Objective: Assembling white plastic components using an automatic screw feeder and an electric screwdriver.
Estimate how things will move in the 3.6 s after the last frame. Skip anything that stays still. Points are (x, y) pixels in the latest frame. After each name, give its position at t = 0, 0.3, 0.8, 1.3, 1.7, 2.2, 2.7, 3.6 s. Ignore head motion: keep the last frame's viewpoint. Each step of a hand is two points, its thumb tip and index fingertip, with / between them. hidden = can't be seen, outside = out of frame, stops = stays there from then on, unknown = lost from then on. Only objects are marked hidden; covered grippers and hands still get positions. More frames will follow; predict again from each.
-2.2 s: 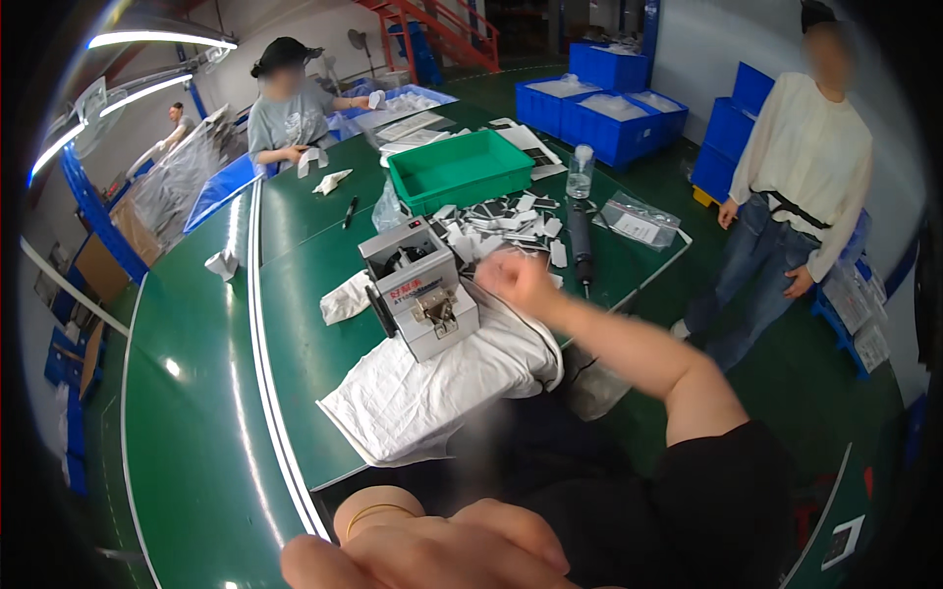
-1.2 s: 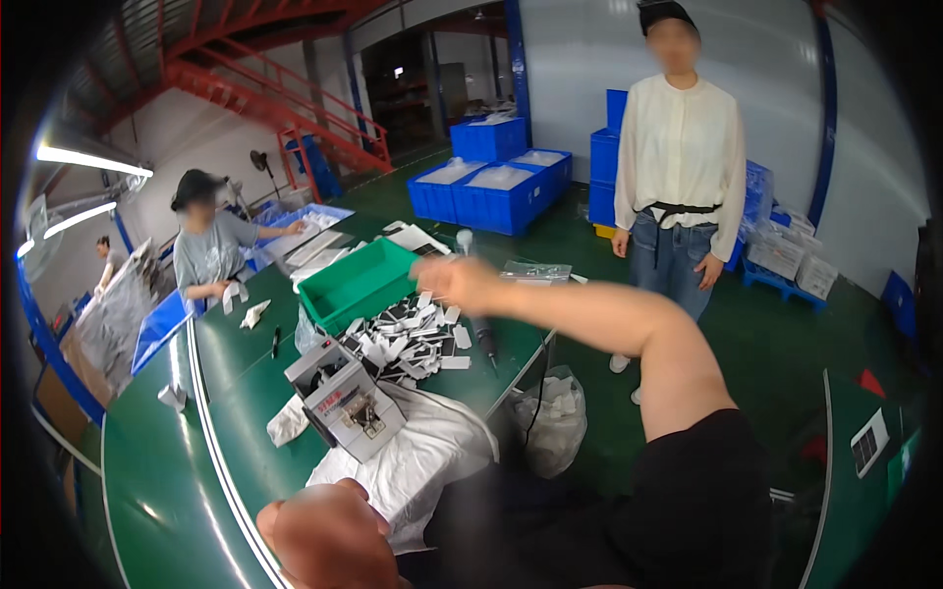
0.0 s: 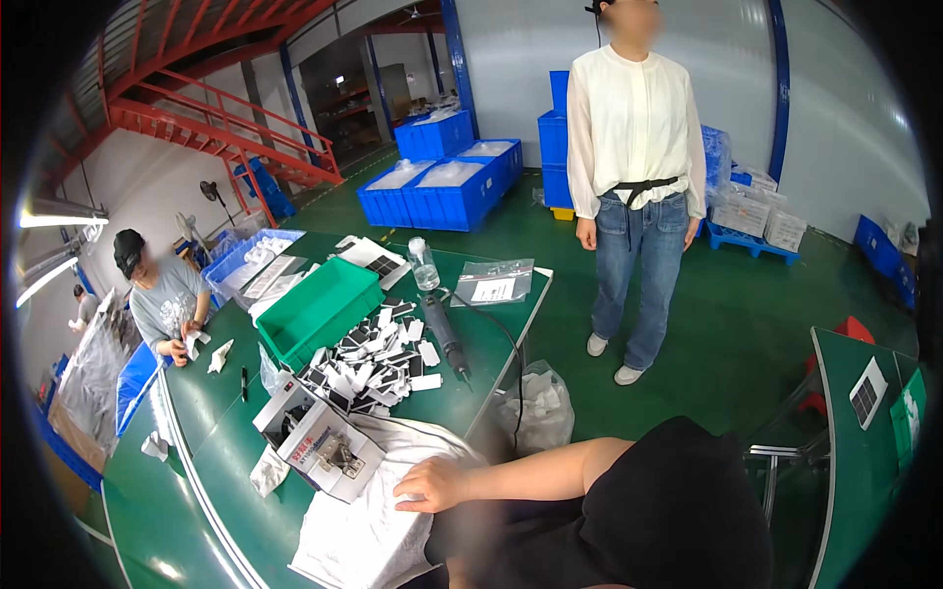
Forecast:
left hand: (458, 543)/(464, 544) (458, 539)/(463, 540) (461, 540)/(466, 542) (472, 531)/(476, 534) (486, 518)/(490, 524) (473, 546)/(472, 546) (475, 537)/(484, 543) (474, 539)/(472, 539)
right hand: (402, 508)/(401, 495) (403, 506)/(404, 495) (403, 508)/(408, 498) (401, 510)/(408, 500) (398, 509)/(407, 499) (400, 509)/(406, 500) (408, 500)/(410, 491) (402, 472)/(394, 467)

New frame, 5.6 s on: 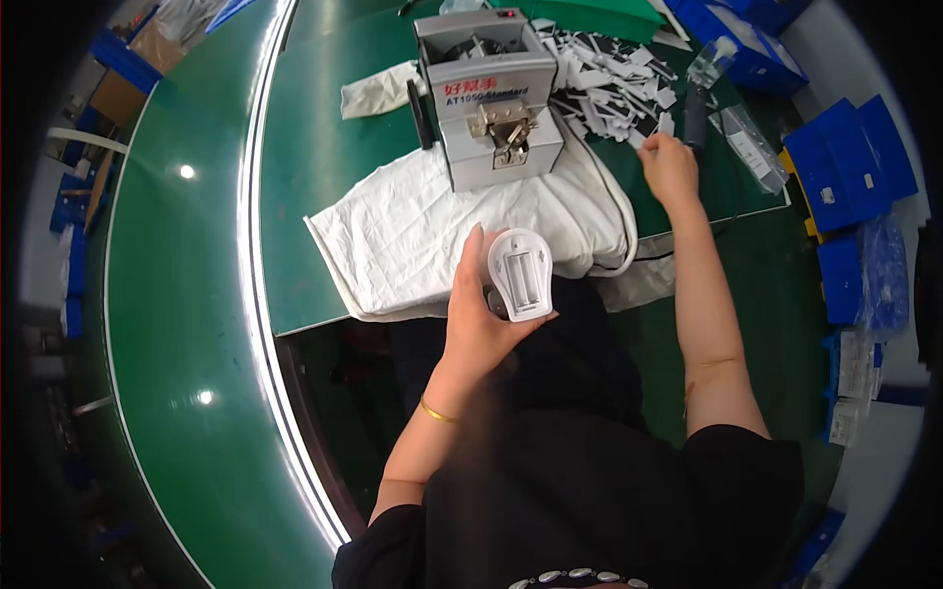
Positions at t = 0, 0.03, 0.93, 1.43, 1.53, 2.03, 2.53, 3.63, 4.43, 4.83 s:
white plastic housing: (520, 274) (518, 274) (518, 278) (521, 277) (525, 283) (531, 309) (527, 310) (533, 306) (555, 295) (547, 263)
white battery cover: (638, 140) (635, 139) (527, 273) (525, 280) (529, 287) (538, 326) (529, 314) (535, 311) (547, 302) (500, 258)
left hand: (548, 315)/(475, 231) (548, 312)/(472, 228) (548, 312)/(467, 225) (552, 314)/(472, 226) (555, 319)/(478, 231) (528, 320)/(488, 254) (557, 353)/(490, 255) (555, 345)/(475, 259) (566, 343)/(490, 245) (522, 297)/(470, 209)
right hand: (633, 152)/(644, 148) (637, 151)/(648, 147) (534, 259)/(520, 237) (534, 260)/(518, 227) (535, 265)/(529, 217) (540, 307)/(532, 248) (534, 322)/(523, 250) (532, 279)/(514, 258) (544, 271)/(529, 253) (675, 121)/(702, 125)

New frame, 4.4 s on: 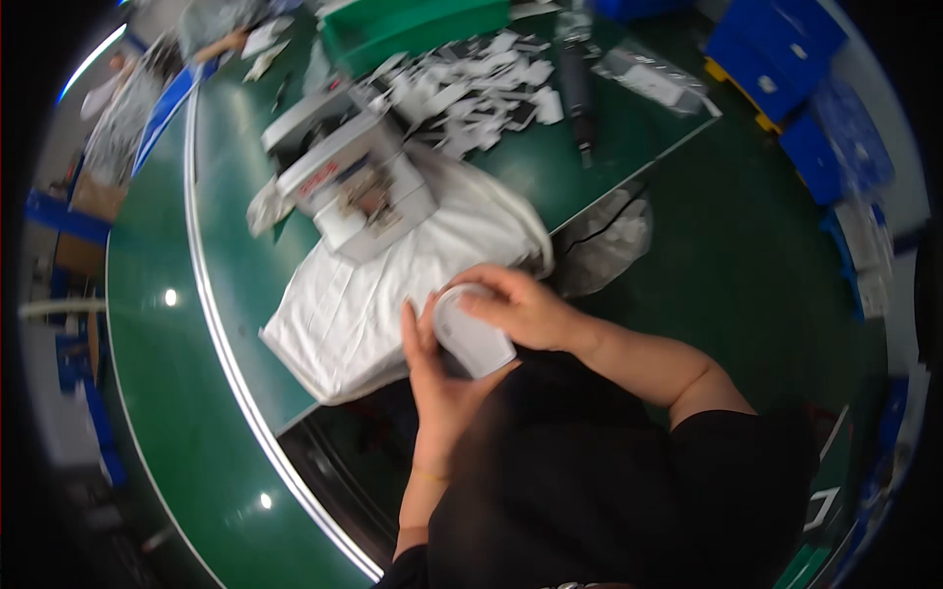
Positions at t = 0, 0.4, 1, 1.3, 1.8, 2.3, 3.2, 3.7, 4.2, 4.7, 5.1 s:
dark grey electric screwdriver: (578, 91) (580, 83) (570, 75) (388, 30) (323, 75) (378, 135) (370, 169) (378, 158) (530, 70) (573, 103) (566, 106)
white plastic housing: (473, 328) (433, 310) (426, 306) (430, 306) (433, 302) (436, 304) (436, 303) (438, 302) (425, 303) (425, 308) (422, 321)
white battery cover: (476, 333) (420, 308) (434, 310) (442, 309) (445, 306) (445, 306) (444, 306) (446, 306) (432, 305) (433, 309) hidden
left hand: (513, 362)/(402, 302) (458, 333)/(377, 274) (468, 336)/(434, 289) (477, 334)/(439, 287) (480, 331)/(439, 282) (481, 332)/(440, 283) (481, 330)/(438, 281) (482, 329)/(440, 282) (477, 327)/(388, 274) (473, 329)/(363, 286) (420, 327)/(363, 289)
right hand: (463, 305)/(448, 290) (562, 88)/(595, 78) (559, 76)/(531, 54) (332, 86)/(350, 22) (287, 148)/(285, 69) (314, 206)/(315, 124) (327, 248)/(304, 188) (335, 235)/(317, 179) (485, 38)/(500, 50) (558, 78)/(574, 80) (516, 185)/(518, 168)

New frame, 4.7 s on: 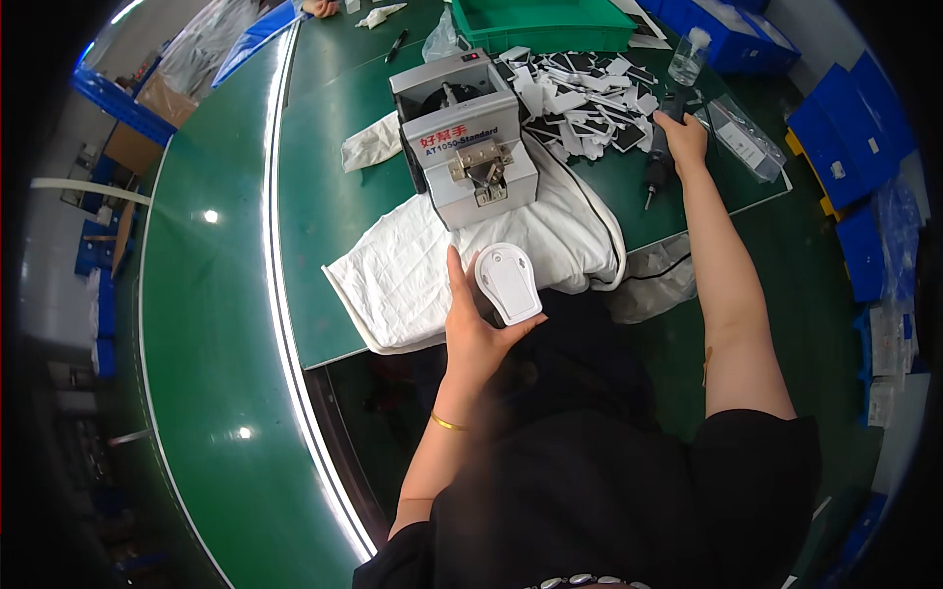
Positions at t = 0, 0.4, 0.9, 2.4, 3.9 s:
white plastic housing: (507, 283) (500, 293) (517, 317) (231, 278) (232, 216)
left hand: (538, 317)/(450, 247) (494, 301)/(446, 250) (454, 328)/(427, 293) (254, 290)/(224, 303) (486, 356)/(455, 321)
right hand: (658, 114)/(670, 119) (611, 199)/(616, 184) (509, 340)/(508, 293) (504, 361)/(506, 354) (499, 288)/(505, 268)

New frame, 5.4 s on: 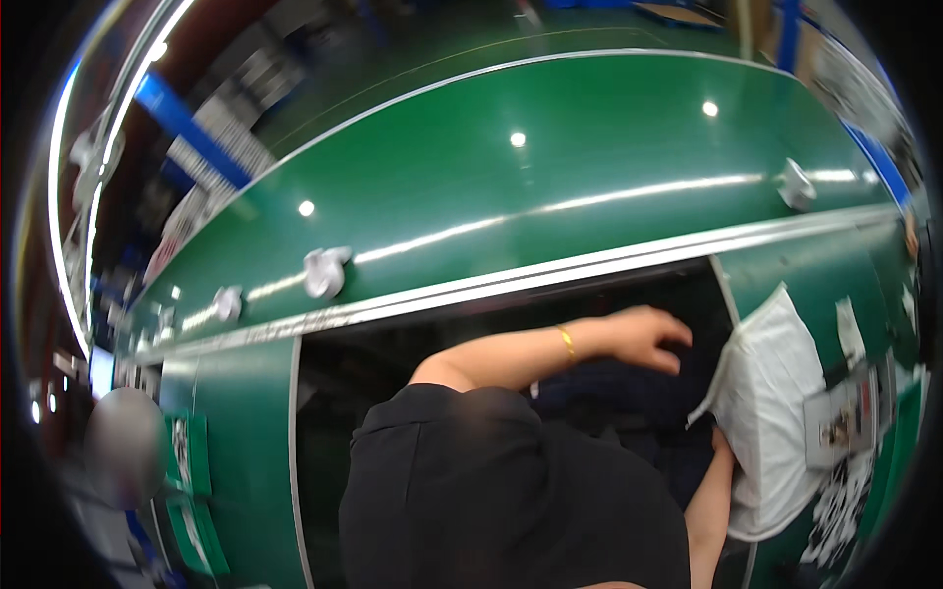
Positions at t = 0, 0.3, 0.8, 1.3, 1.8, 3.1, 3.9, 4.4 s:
white plastic housing: (326, 271) (326, 271) (588, 217) (743, 470) (750, 452) (750, 452) (749, 454) (738, 462)
white battery cover: hidden hidden hidden hidden hidden (773, 449) (757, 455) (743, 463)
left hand: (670, 368)/(684, 338) (346, 230)/(314, 217) (571, 191)/(581, 194) (746, 446)/(738, 458) (723, 478)/(791, 423) (729, 477)/(790, 413) (730, 477)/(791, 417) (719, 483)/(781, 426)
right hand: (709, 407)/(729, 395) (719, 399)/(736, 387) (675, 399)/(690, 388) (754, 484)/(775, 479) (821, 487)/(821, 488) (777, 454)/(789, 440) (766, 453)/(780, 444) (752, 463)/(772, 450)

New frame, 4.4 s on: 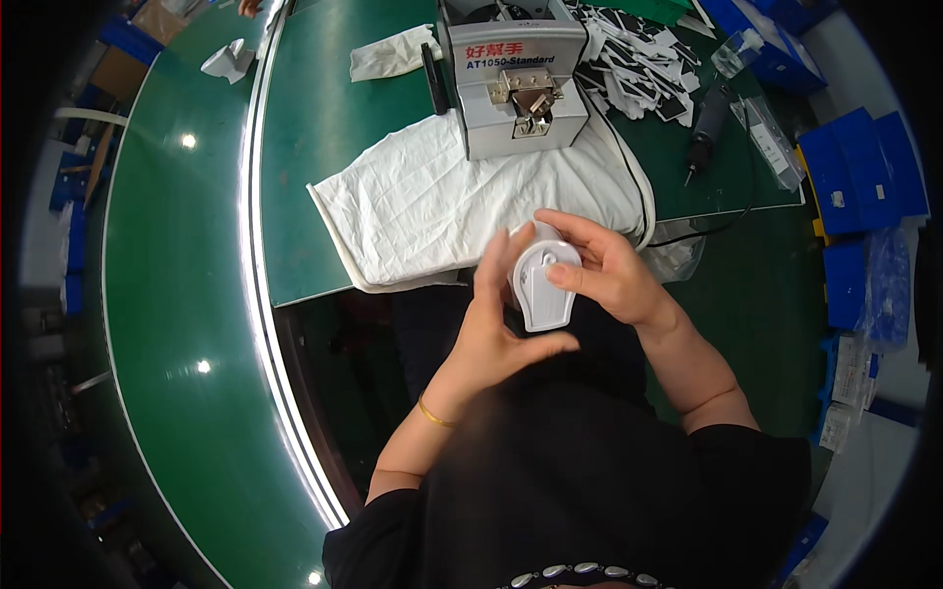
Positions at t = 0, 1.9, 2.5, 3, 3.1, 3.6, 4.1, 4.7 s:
dark grey electric screwdriver: (707, 127) outside (710, 125) (699, 126) (697, 124) (680, 112) (734, 95) (695, 128)
white plastic housing: (544, 280) (541, 236) (537, 234) (536, 231) (536, 231) (536, 233) (532, 233) (524, 235)
white battery cover: (547, 290) (543, 242) (539, 238) (538, 236) (539, 236) (541, 237) (536, 238) (527, 241)
left hand: (568, 331)/(505, 230) (563, 288)/(552, 224) (566, 283)/(474, 185) (568, 281)/(469, 182) (569, 280)/(470, 183) (569, 280)/(471, 182) (558, 279)/(468, 181) (553, 280)/(464, 188)
right hand: (551, 275)/(537, 216) (539, 19)/outside (606, 104)/(617, 8) (563, 125)/(584, 45) (558, 126)/(578, 48) (544, 125)/(559, 49) (713, 54)/(717, 55) (692, 102)/(697, 109)

